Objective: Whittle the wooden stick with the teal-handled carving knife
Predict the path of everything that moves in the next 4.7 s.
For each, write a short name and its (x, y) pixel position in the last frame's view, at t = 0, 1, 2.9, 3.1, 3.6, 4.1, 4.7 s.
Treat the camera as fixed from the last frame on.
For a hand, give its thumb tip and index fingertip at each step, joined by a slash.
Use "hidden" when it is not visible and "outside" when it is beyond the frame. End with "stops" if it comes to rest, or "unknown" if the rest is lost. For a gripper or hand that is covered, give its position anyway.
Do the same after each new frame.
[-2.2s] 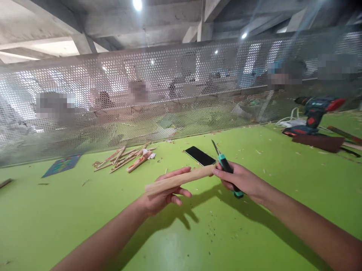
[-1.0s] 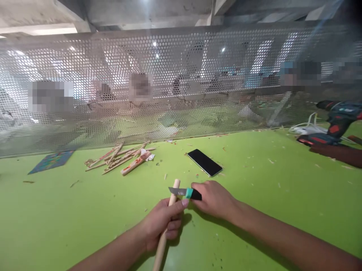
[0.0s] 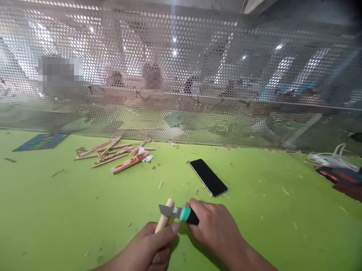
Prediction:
pale wooden stick: (163, 221) (168, 235) (171, 237) (169, 233) (166, 231) (166, 236) (170, 243)
teal and black carving knife: (187, 215) (214, 186) (207, 190) (198, 208) (188, 222) (197, 214) (206, 187)
left hand: (180, 225)/(166, 241) (188, 244)/(175, 259) (181, 253)/(177, 243) (181, 249)/(178, 246) (179, 244)/(177, 244) (181, 244)/(177, 256) unknown
right hand: (183, 211)/(192, 216) (208, 191)/(212, 202) (207, 197)/(208, 204) (200, 212)/(203, 217) (195, 217)/(197, 221) (192, 218)/(201, 224) (200, 201)/(204, 207)

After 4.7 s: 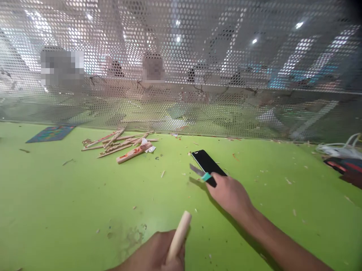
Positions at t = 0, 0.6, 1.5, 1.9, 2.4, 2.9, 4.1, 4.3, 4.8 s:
pale wooden stick: (171, 225) (175, 231) (175, 219) (167, 217) (161, 234) (165, 220) (169, 216) (168, 217) (168, 211)
teal and black carving knife: (208, 178) (195, 198) (209, 202) (203, 200) (195, 196) (190, 197) (190, 210) (190, 208) (198, 189)
right hand: (201, 190)/(204, 195) (197, 202)/(201, 205) (203, 204)/(209, 210) (199, 203)/(207, 208) (192, 200)/(200, 203) (184, 203)/(192, 204) (184, 219)/(194, 215) (184, 212)/(192, 209) (192, 193)/(195, 192)

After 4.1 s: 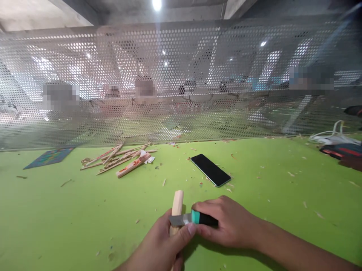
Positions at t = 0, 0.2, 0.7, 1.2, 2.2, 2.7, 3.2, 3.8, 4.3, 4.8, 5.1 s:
pale wooden stick: (175, 227) (174, 227) (174, 220) (175, 223) (177, 225) (176, 221) (177, 217) (177, 225) (176, 220) stops
teal and black carving knife: (198, 218) (198, 216) (202, 194) (198, 214) (198, 214) (198, 202) (207, 186) (199, 216) (206, 182) (199, 207) (212, 178)
left hand: (197, 221)/(190, 229) (196, 219)/(191, 230) (195, 219)/(183, 229) (194, 216)/(189, 229) (198, 224)/(189, 237) (196, 217)/(188, 239) (192, 216)/(187, 220) (195, 219)/(187, 220) (192, 218)/(187, 217) (195, 220)/(190, 221) (196, 222)/(189, 224)
right hand: (192, 228)/(203, 224) (191, 220)/(200, 217) (196, 198)/(200, 198) (191, 227)/(202, 223) (191, 226)/(201, 221) (192, 206)/(201, 207) (198, 192)/(204, 194) (192, 230)/(206, 223) (200, 186)/(205, 189) (193, 211)/(203, 209) (204, 182)/(208, 184)

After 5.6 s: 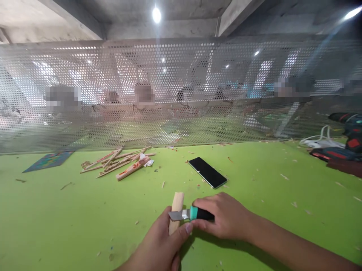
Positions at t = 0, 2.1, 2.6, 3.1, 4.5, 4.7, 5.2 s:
pale wooden stick: (174, 224) (163, 233) (163, 228) (167, 225) (173, 219) stops
teal and black carving knife: (196, 213) (189, 214) (187, 215) (170, 212) (211, 178) (202, 199) (197, 212)
left hand: (195, 220)/(188, 223) (179, 199)/(172, 218) (177, 200)/(170, 222) (179, 210)/(174, 228) (188, 215)/(186, 223) (193, 218)/(187, 217) (191, 213)/(188, 217)

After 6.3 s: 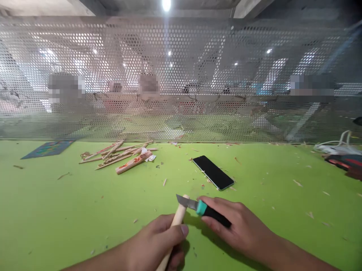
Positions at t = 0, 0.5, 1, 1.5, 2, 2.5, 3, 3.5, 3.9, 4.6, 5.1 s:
pale wooden stick: (176, 223) (176, 227) (175, 230) (174, 223) (172, 223) (171, 238) (178, 232) (173, 228) (176, 222) (173, 226) (175, 222)
teal and black carving knife: (205, 209) (200, 241) (208, 190) (198, 236) (198, 216) (208, 198) (206, 200) (206, 205) (199, 229) (205, 207) (198, 232)
left hand: (191, 227)/(184, 243) (201, 249)/(183, 264) (200, 231)/(183, 259) (202, 241)/(189, 240) (195, 224)/(188, 239) (179, 206)/(185, 227) (190, 250)/(195, 227) (190, 221)/(191, 222) (200, 239)/(191, 236) (200, 238)/(187, 229) (202, 250)/(186, 234)
right hand: (203, 219)/(195, 204) (199, 260)/(187, 230) (207, 200)/(200, 187) (198, 252)/(189, 231) (198, 221)/(191, 206) (205, 204)/(198, 196) (204, 207)/(196, 193) (202, 215)/(199, 210) (197, 246)/(200, 237) (199, 219)/(200, 216) (195, 246)/(197, 235)

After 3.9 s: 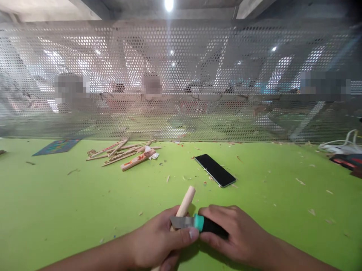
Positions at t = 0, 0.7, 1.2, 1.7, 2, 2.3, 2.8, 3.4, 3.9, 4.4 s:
pale wooden stick: (180, 215) (177, 220) (179, 216) (176, 219) (180, 218) (177, 219) (177, 222) (177, 219) (177, 217) (180, 219)
teal and black carving knife: (202, 224) (207, 203) (200, 226) (214, 185) (212, 188) (207, 197) (202, 218) (207, 202) (211, 188) (210, 197)
left hand: (202, 231)/(194, 229) (203, 230)/(190, 222) (205, 241)/(189, 227) (196, 224)/(187, 224) (192, 222)/(192, 200) (195, 221)/(193, 209) (202, 222)/(189, 220) (200, 222)/(190, 216) (195, 217)/(190, 220) (196, 216)/(196, 212)
right hand: (199, 238)/(203, 231) (201, 213)/(203, 211) (198, 239)/(199, 229) (210, 192)/(207, 188) (208, 194)/(206, 192) (203, 205)/(204, 204) (198, 234)/(198, 219) (203, 212)/(201, 205) (207, 196)/(205, 192) (207, 203)/(204, 200)

